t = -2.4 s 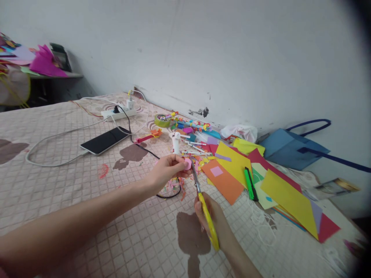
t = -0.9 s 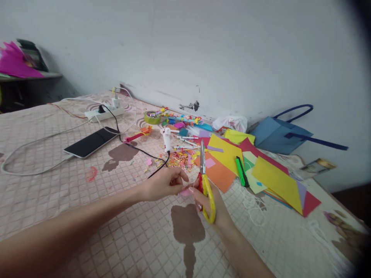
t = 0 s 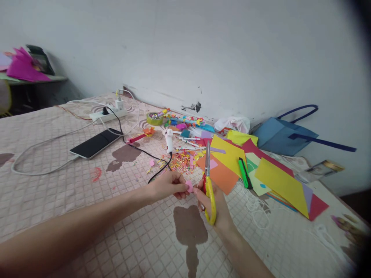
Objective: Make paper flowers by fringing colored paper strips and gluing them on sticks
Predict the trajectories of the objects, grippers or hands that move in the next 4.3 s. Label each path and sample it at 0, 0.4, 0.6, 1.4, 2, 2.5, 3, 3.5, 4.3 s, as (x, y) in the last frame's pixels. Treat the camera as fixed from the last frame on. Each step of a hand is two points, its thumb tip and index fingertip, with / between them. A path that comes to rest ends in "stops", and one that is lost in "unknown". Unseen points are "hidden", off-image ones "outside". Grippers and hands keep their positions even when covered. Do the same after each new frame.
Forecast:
yellow and red handled scissors: (209, 188) (207, 189) (207, 189) (201, 195) stops
pink paper flower cutout: (190, 186) (189, 187) (182, 170) (177, 154) stops
left hand: (195, 188)/(187, 191) (194, 188)/(185, 190) (187, 170)/(181, 174) (180, 156)/(177, 159) (181, 157)/(177, 160) (181, 158)/(177, 161) (181, 159)/(177, 161) (181, 158)/(177, 161) (179, 155)/(176, 160)
right hand: (192, 188)/(200, 191) (192, 188)/(199, 191) (191, 188)/(199, 191) (191, 194)/(196, 202) (188, 197)/(195, 203) stops

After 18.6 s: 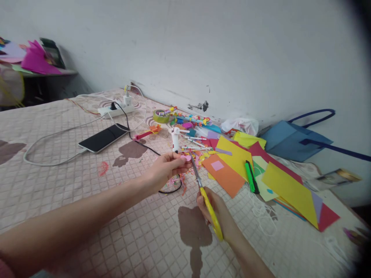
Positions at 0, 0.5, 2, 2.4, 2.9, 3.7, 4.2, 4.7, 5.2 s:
yellow and red handled scissors: (205, 198) (206, 197) (206, 198) (206, 198) (206, 197) (206, 197) (215, 182) (219, 177) (222, 181)
pink paper flower cutout: (188, 158) (188, 158) (185, 156) (185, 156) (186, 156) (186, 157) (186, 162) (191, 173) (197, 180)
left hand: (188, 159)/(185, 160) (188, 160)/(185, 161) (187, 157)/(182, 158) (187, 157)/(183, 158) (187, 156)/(183, 158) (186, 157)/(183, 158) (186, 161)/(184, 163) (191, 173)/(189, 176) (197, 183)/(194, 181)
right hand: (194, 195)/(201, 204) (195, 196)/(202, 204) (197, 195)/(202, 206) (193, 198)/(201, 205) (195, 197)/(202, 204) (194, 198)/(202, 205) (210, 184)/(216, 187) (215, 179)/(210, 179) (201, 184)/(199, 191)

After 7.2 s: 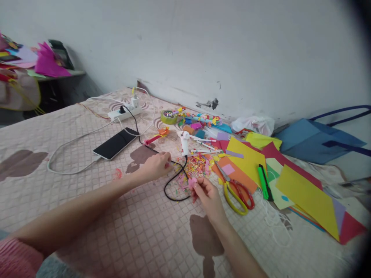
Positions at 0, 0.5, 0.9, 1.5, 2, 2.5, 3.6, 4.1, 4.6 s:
pink paper flower cutout: (192, 182) (197, 185) (195, 189) (196, 187) (195, 189) (190, 199) hidden (173, 171) (157, 173)
pink paper flower cutout: (167, 165) (168, 167) (169, 168) (172, 169) (184, 187) (179, 209) hidden (169, 175) (151, 176)
left hand: (171, 166)/(169, 164) (170, 171)/(168, 165) (170, 170)/(168, 169) (175, 169)/(171, 168) (188, 189)/(186, 186) (181, 182)/(179, 182) (159, 154)/(158, 155) (144, 141)/(144, 142) unknown
right hand: (194, 183)/(194, 188) (200, 186)/(201, 192) (199, 191)/(199, 196) (199, 189)/(200, 195) (199, 191)/(198, 197) (192, 198)/(193, 204) (182, 211)/(179, 214) (168, 175)/(168, 178) (184, 149)/(189, 146)

